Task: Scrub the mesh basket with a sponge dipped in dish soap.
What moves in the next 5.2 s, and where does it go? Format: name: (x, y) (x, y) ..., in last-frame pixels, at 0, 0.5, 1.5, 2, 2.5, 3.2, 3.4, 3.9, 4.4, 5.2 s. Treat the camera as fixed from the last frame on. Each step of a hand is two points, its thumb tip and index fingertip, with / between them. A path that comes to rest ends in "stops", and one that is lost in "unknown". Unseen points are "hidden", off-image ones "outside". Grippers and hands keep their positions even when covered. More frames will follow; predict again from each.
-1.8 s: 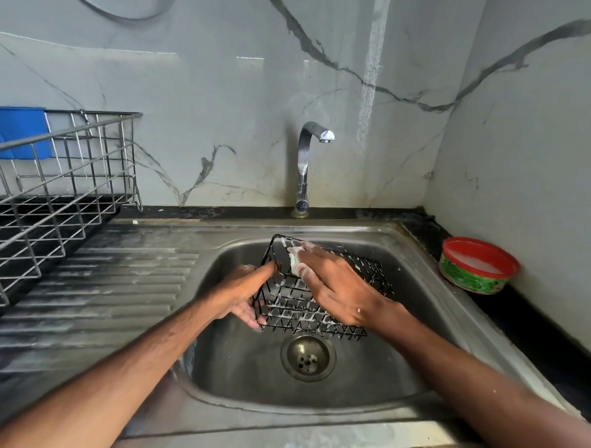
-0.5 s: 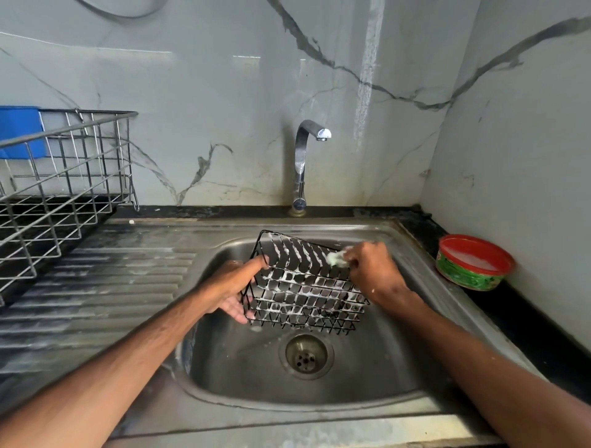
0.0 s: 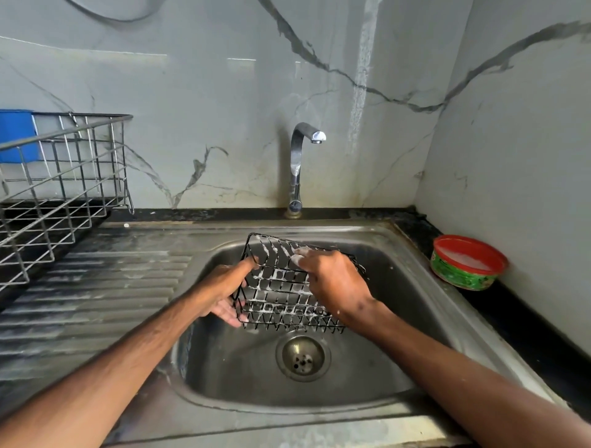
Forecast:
black wire mesh basket: (295, 285) (295, 285) (301, 284) (297, 283) (316, 280) (309, 276) (308, 275) (306, 272) (307, 276) (316, 272)
pale green soapy sponge: (299, 258) (351, 266) (327, 261) (317, 256) (333, 242) (352, 264) (354, 264) (353, 253) (349, 237) (283, 248)
left hand: (261, 260)/(242, 271) (257, 269)/(244, 292) (270, 258)/(249, 269) (271, 255)/(246, 260) (301, 253)/(273, 249) (318, 272)/(275, 245) (313, 269)/(272, 232) (296, 275)/(261, 217) (300, 288)/(272, 229) (305, 294)/(291, 247)
right hand: (318, 269)/(293, 256) (371, 270)/(360, 268) (339, 262)/(325, 254) (332, 262)/(313, 253) (346, 241)/(325, 229) (350, 250)/(341, 238) (354, 253)/(341, 240) (357, 256)/(347, 237) (361, 239)/(349, 221) (300, 266)/(273, 250)

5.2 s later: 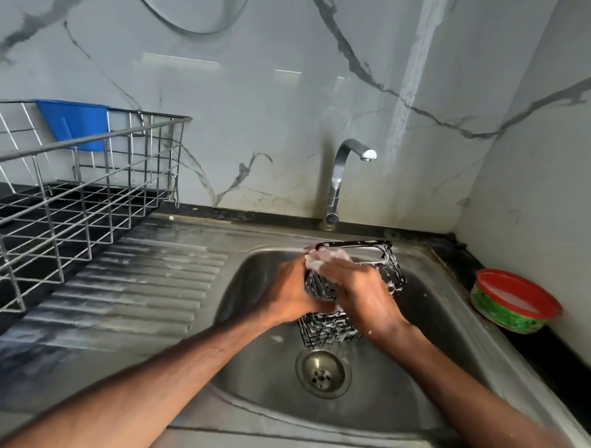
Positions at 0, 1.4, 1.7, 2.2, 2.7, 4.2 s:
black wire mesh basket: (349, 288) (336, 295) (338, 302) (350, 300) (351, 329) (340, 321)
pale green soapy sponge: (321, 260) (388, 260) (372, 267) (377, 252) (354, 255) (350, 276)
left hand: (336, 309)/(326, 260) (302, 300)/(304, 245) (297, 281)/(297, 261) (356, 289)/(340, 267) (345, 305)/(305, 266) (340, 272)/(332, 266)
right hand: (336, 281)/(311, 260) (400, 258)/(387, 248) (376, 260)/(362, 260) (385, 249)/(368, 246) (363, 251)/(349, 243) (354, 284)/(351, 269)

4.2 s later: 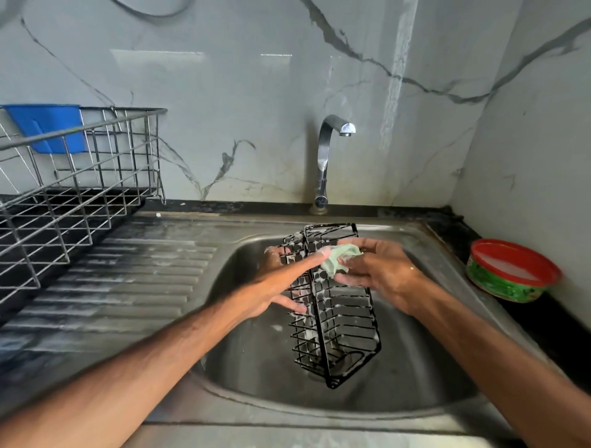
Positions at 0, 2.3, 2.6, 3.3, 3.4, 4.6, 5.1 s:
black wire mesh basket: (331, 305) (334, 328) (332, 329) (331, 329) (331, 328) (328, 328) (325, 325)
pale green soapy sponge: (339, 259) (300, 250) (312, 264) (307, 275) (308, 272) hidden (313, 268)
left hand: (326, 255)/(320, 249) (299, 243)/(296, 253) (304, 248)/(309, 263) (303, 237)/(306, 250) (302, 242)/(306, 250) (298, 241)/(294, 246) (286, 231)/(299, 256)
right hand: (343, 266)/(340, 251) (303, 246)/(298, 244) (320, 257)/(316, 255) (316, 268)/(313, 266) (320, 271)/(319, 268) (315, 281)/(305, 281) (328, 273)/(325, 274)

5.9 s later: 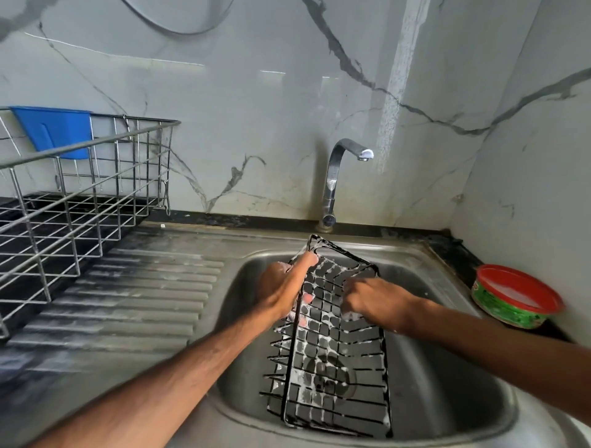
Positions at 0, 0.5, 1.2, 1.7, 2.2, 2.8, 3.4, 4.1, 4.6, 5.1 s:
black wire mesh basket: (330, 339) (333, 322) (327, 325) (325, 327) (328, 321) (322, 323) (326, 323) (329, 322) (322, 310) (317, 318)
pale green soapy sponge: (349, 312) (356, 260) (353, 285) (355, 288) (356, 302) (369, 245) (345, 276) (341, 277) (342, 302) (344, 328)
left hand: (311, 257)/(307, 279) (307, 243)/(295, 263) (314, 253)/(294, 256) (314, 251)/(293, 266) (310, 244)/(292, 258) (309, 247)/(290, 269) (309, 247)/(296, 259) (309, 249)/(295, 272) (296, 241)/(280, 246) (310, 253)/(281, 238)
right hand: (350, 303)/(340, 302) (387, 272)/(369, 262) (352, 314)/(357, 305) (384, 313)/(365, 302) (376, 318)/(358, 306) (396, 263)/(372, 250) (370, 287)/(371, 281) (357, 283)/(350, 277) (367, 362)/(359, 361) (369, 341)/(358, 343)

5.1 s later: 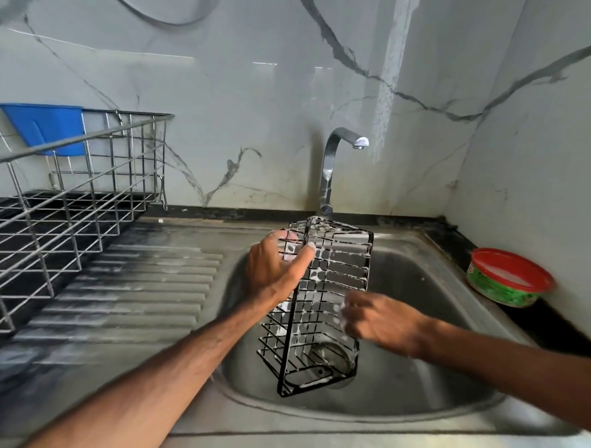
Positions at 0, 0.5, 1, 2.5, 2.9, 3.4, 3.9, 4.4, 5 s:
black wire mesh basket: (318, 305) (322, 305) (326, 295) (333, 300) (331, 291) (323, 289) (325, 291) (324, 290) (319, 290)
pale green soapy sponge: (344, 314) (343, 301) (351, 307) (327, 323) (291, 336) (316, 341) (317, 325) (291, 351) (306, 356)
left hand: (309, 241)/(280, 228) (303, 242)/(288, 230) (296, 242)/(290, 234) (309, 249)/(305, 235) (293, 247)/(297, 232) (297, 245)/(299, 228) (295, 245)/(286, 227) (296, 245)/(292, 230) (301, 243)/(288, 225)
right hand: (369, 325)/(358, 328) (366, 312)/(351, 311) (374, 314)/(364, 316) (339, 323)/(329, 319) (308, 333)/(295, 335) (326, 334)/(315, 325) (329, 323)/(318, 319) (302, 357)/(284, 353) (322, 358)/(305, 356)

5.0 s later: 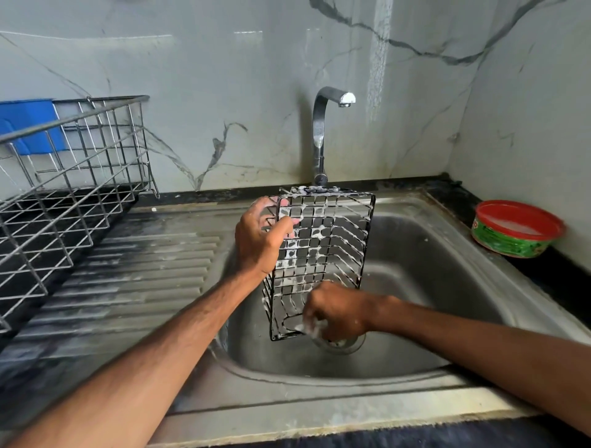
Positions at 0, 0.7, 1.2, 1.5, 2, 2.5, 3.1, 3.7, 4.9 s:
black wire mesh basket: (318, 261) (314, 260) (309, 258) (306, 256) (304, 255) (306, 252) (323, 252) (329, 266) (329, 278)
pale green soapy sponge: (312, 327) (325, 299) (325, 303) (313, 314) (305, 317) (297, 320) (297, 299) (303, 302) (317, 232)
left hand: (293, 215)/(280, 199) (286, 213)/(277, 200) (284, 211)/(259, 190) (274, 209)/(263, 196) (271, 215)/(270, 207) (265, 217)/(275, 210) (279, 210)/(290, 205) (285, 219)/(293, 222) (286, 214)/(295, 224)
right hand: (328, 327)/(311, 327) (336, 288)/(324, 282) (337, 302)/(326, 288) (327, 315)/(318, 314) (327, 291)/(315, 278) (310, 317)/(292, 312) (317, 308)/(304, 297) (303, 297)/(301, 298) (332, 240)/(323, 233)

